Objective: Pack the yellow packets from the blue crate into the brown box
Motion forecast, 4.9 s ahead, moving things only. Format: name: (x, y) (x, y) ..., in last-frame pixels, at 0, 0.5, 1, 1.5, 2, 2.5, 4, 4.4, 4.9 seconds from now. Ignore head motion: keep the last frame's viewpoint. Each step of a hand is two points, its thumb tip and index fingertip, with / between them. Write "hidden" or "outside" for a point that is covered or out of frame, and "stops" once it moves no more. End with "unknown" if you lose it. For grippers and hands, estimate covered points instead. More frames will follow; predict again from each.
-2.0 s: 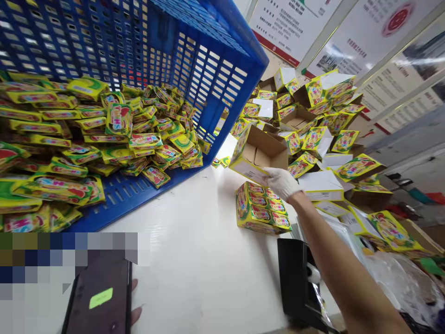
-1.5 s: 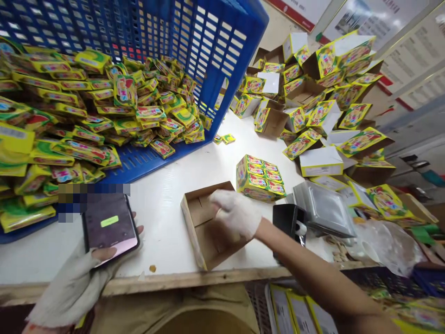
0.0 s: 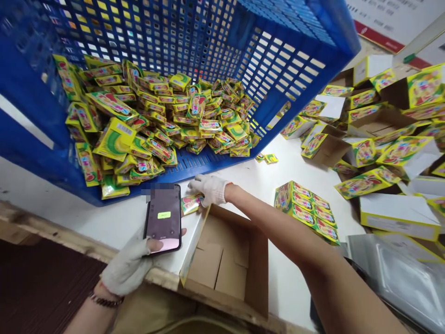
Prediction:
smartphone: (163, 218) (168, 219) (180, 225) (173, 225) (172, 223) (176, 220) stops
yellow packet: (191, 203) (243, 228) (211, 272) (214, 275) (214, 275) (214, 275) hidden hidden hidden
yellow packet: hidden hidden hidden hidden (215, 190) (235, 192) (217, 275) hidden hidden
yellow packet: hidden hidden hidden hidden hidden hidden (227, 239) (213, 277) (214, 274)
left hand: (169, 237)/(169, 211) (175, 242)/(175, 211) (187, 252)/(186, 218) (179, 248)/(184, 220) (176, 243)/(179, 216) (184, 244)/(183, 213) (183, 243)/(183, 213) (184, 244)/(185, 217) unknown
right hand: (201, 209)/(189, 192) (247, 244)/(245, 222) (219, 279)/(213, 265) (166, 164)/(166, 159) (212, 181)/(216, 180) (233, 211)/(234, 196) (238, 244)/(230, 235) (222, 274)/(227, 280) unknown

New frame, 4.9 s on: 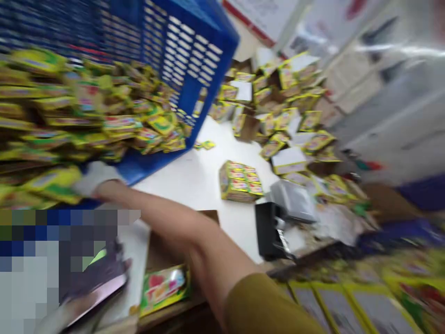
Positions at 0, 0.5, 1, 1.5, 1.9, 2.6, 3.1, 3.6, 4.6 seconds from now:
yellow packet: hidden hidden (121, 183) (185, 185) (171, 253) (161, 265) (161, 265) hidden hidden
yellow packet: outside outside outside outside outside outside (168, 237) (165, 244) (168, 262)

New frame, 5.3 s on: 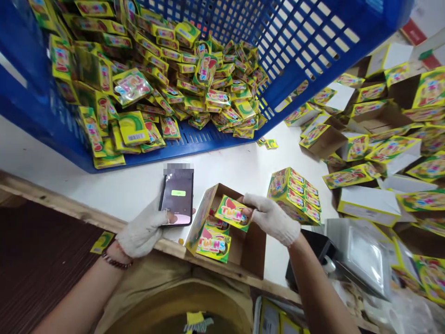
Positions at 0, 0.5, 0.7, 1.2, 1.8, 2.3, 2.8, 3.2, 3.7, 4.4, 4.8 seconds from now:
yellow packet: (234, 212) (219, 218) stops
yellow packet: (133, 127) (133, 127) (133, 127) (150, 122) (243, 204) (226, 200) (223, 199) (225, 197) (228, 201) (258, 211) (258, 211)
yellow packet: hidden hidden hidden hidden (156, 134) (156, 134) (156, 134) (156, 134) (156, 134) (151, 130) (242, 188)
left hand: (183, 215)/(186, 192) (187, 215)/(187, 191) (183, 203)/(183, 189) (170, 206)/(159, 186) (224, 238)/(226, 214) (225, 240)/(224, 219) (226, 241)/(224, 220) (227, 241)/(224, 225) (226, 241)/(226, 223) (156, 134)/(151, 138) (233, 209)/(245, 197)
right hand: (240, 207)/(234, 206) (222, 203)/(218, 202) (186, 156)/(186, 157) (148, 130)/(156, 118) (246, 205)/(245, 207) (228, 202)/(225, 204) (225, 209)/(221, 200) (218, 199)/(213, 193) (231, 208)/(228, 209) (243, 199)/(238, 205) (253, 194)/(247, 184)

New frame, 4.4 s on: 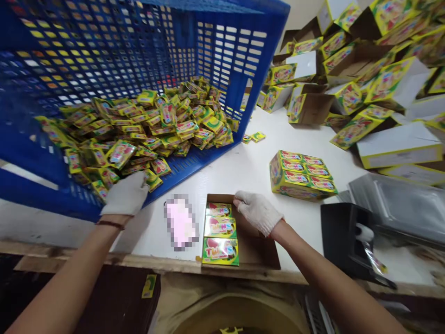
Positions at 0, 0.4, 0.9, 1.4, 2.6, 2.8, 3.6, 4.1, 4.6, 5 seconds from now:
yellow packet: (143, 179) (219, 195) (229, 197) (218, 208) (222, 209) (222, 209) hidden hidden hidden hidden
yellow packet: hidden hidden hidden hidden hidden (186, 190) (230, 206) (220, 208) (213, 207) (213, 207)
yellow packet: hidden (152, 181) (152, 181) (152, 181) (152, 181) (152, 181) (152, 181) (152, 181) (146, 193) (141, 195)
left hand: (146, 181)/(145, 184) (216, 216)/(225, 201) (227, 228)/(225, 228) (229, 244)/(227, 233) (155, 187)/(155, 185) (174, 188)/(172, 184) (227, 246)/(221, 251) (216, 223)/(209, 205) (147, 205)/(147, 203) (146, 206)/(146, 204)
right hand: (235, 201)/(233, 208) (235, 195)/(230, 188) (236, 199)/(230, 186) (225, 205)/(224, 204) (236, 202)/(224, 200) (224, 195)/(220, 181) (239, 205)/(240, 200) (226, 222)/(233, 207) (211, 226)/(210, 208) (217, 219)/(214, 208)

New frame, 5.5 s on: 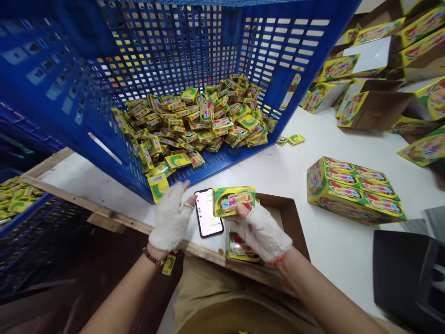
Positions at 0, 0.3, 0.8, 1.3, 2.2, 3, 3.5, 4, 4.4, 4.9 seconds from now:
yellow packet: (234, 200) (255, 208) (245, 237) (252, 223) hidden (251, 224) (289, 244) (286, 249) hidden hidden
yellow packet: (159, 186) (159, 180) (242, 229) (250, 212) hidden (237, 228) (290, 245) (288, 246) hidden hidden
yellow packet: (178, 161) (178, 161) (178, 161) (215, 175) hidden (246, 227) (296, 248) (289, 247) (282, 255) (289, 252)
left hand: (197, 197)/(191, 185) (165, 191)/(168, 179) (201, 190)/(203, 182) (207, 181)/(209, 180) unknown
right hand: (235, 203)/(228, 198) (255, 209)/(249, 202) (258, 232)/(249, 230) (268, 223)/(254, 215) unknown

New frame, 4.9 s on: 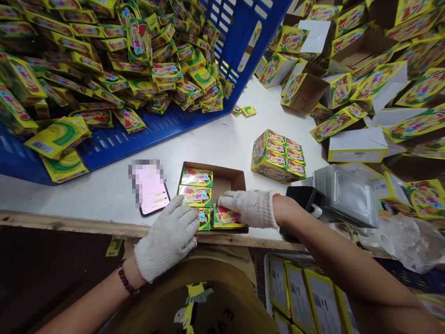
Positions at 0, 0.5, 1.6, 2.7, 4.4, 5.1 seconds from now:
yellow packet: (130, 120) (130, 120) (130, 120) (134, 123) (226, 204) hidden
yellow packet: hidden hidden hidden hidden (165, 147) (225, 199)
yellow packet: hidden hidden hidden hidden (81, 178) (113, 175)
left hand: (195, 232)/(197, 225) (203, 235)/(202, 226) (216, 221)/(215, 224) (148, 130)/(134, 124) (171, 148)/(160, 143) (113, 186)/(102, 181)
right hand: (233, 216)/(220, 212) (231, 222)/(221, 215) (246, 223)/(237, 223) (221, 230)/(218, 227) (214, 166)/(210, 160) (220, 195)/(218, 191)

